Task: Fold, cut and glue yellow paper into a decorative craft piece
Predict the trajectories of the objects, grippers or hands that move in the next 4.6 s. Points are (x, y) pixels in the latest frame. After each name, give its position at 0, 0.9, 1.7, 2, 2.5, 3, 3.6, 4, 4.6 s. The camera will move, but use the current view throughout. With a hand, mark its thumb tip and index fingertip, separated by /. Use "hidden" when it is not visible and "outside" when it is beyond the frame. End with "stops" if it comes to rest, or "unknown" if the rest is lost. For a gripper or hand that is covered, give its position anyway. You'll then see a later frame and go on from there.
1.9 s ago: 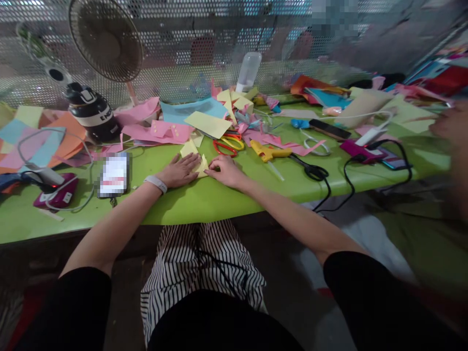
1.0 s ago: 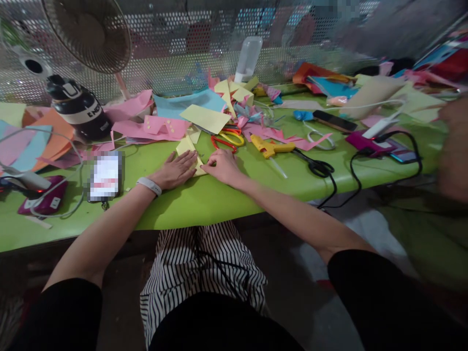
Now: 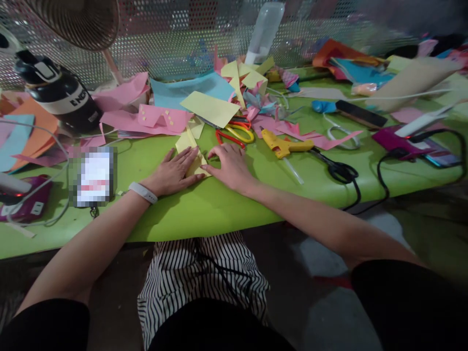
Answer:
folded yellow paper craft piece: (192, 153) (192, 152) (193, 153) (193, 150) (193, 150) (191, 150) (191, 155) (186, 160) (179, 153)
left hand: (204, 175)/(200, 149) (204, 175)/(201, 152) (197, 181)/(197, 181) (197, 182)/(205, 174) (205, 195)/(206, 177) (210, 194)/(207, 178) (195, 194)/(197, 181) (178, 192)/(177, 181) (165, 185)/(170, 180)
right hand: (201, 163)/(207, 160) (205, 170)/(202, 162) (206, 168)/(201, 166) (207, 169)/(200, 163) (206, 169)/(200, 162) (203, 168)/(200, 163) (203, 170)/(198, 163) (187, 186)/(185, 179) (200, 149)/(197, 148)

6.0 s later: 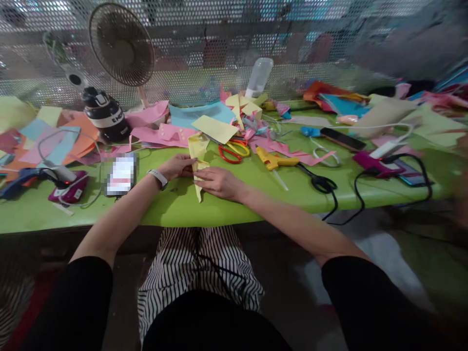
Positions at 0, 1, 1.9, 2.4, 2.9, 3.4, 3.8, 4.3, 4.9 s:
left hand: (198, 160)/(200, 162) (193, 172)/(186, 166) (192, 181)/(193, 177) (187, 177)/(191, 177) (193, 185)/(195, 179) (194, 187)/(195, 180) (193, 188)/(194, 180) (196, 182)/(195, 179) (197, 176)/(193, 179)
right hand: (200, 187)/(192, 184) (202, 184)/(197, 184) (193, 178)/(197, 180) (194, 179)/(199, 182) (196, 186)/(198, 186) (195, 184)/(200, 186) (198, 184)/(200, 186) stops

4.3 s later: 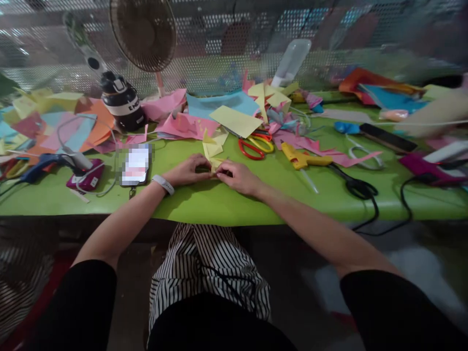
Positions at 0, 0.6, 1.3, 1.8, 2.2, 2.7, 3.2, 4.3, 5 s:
folded yellow paper craft piece: (212, 157) (214, 156) (216, 158) (216, 157) (215, 156) (216, 156) (219, 155) (222, 162) (223, 158)
left hand: (214, 177)/(211, 174) (214, 170)/(210, 173) (212, 169)/(208, 172) (214, 173)/(210, 174) (216, 177)/(208, 178) (214, 172)/(209, 174) (213, 170)/(208, 171) (216, 174)/(212, 169) (212, 167)/(212, 158)
right hand: (216, 177)/(216, 179) (214, 176)/(215, 179) (222, 168)/(222, 170) (215, 173)/(217, 172) (216, 173)/(217, 172) (220, 176)/(218, 171) (221, 172)/(217, 169) (228, 156)/(226, 157) (224, 166)/(226, 168)

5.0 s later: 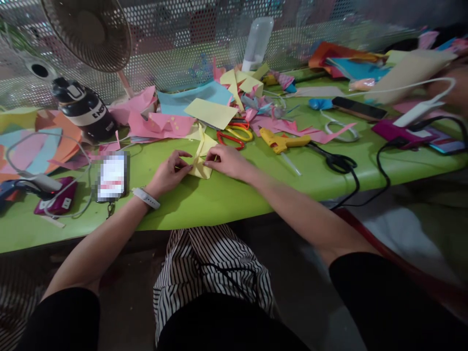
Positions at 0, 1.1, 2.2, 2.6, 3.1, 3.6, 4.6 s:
folded yellow paper craft piece: (202, 156) (197, 151) stops
left hand: (191, 168)/(190, 158) (199, 172)/(192, 170) (197, 164)/(191, 166) (197, 162)/(189, 164) (195, 162)/(192, 159) (197, 166)/(197, 160) (202, 180)/(199, 159)

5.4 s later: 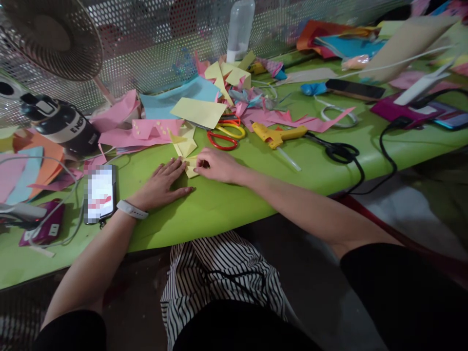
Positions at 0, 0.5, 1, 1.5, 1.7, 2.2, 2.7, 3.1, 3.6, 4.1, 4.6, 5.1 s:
right hand: (195, 170)/(198, 172) (196, 170)/(200, 173) (193, 172)/(197, 174) (191, 173)/(195, 176) (189, 174)/(195, 176) (191, 173)/(197, 177) (192, 168)/(196, 176) (192, 172)/(197, 176) (192, 172)/(197, 175) (192, 172)/(196, 176) (193, 169)/(199, 174) (188, 182)/(183, 169)

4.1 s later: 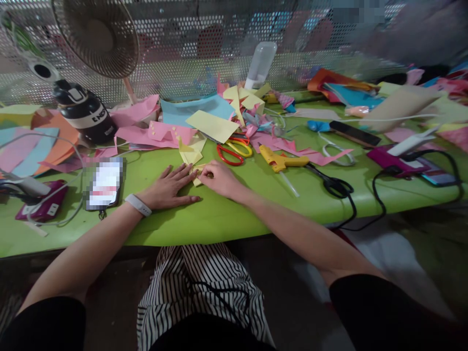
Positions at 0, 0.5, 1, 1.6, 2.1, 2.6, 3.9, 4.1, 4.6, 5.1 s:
right hand: (198, 177)/(201, 182) (199, 175)/(204, 181) (193, 186)/(191, 173) (192, 206)/(194, 181) (192, 207)/(194, 180) (193, 207)/(193, 182) (191, 206)/(193, 182) (191, 205)/(193, 181) (190, 205)/(193, 181) (192, 201)/(201, 179)

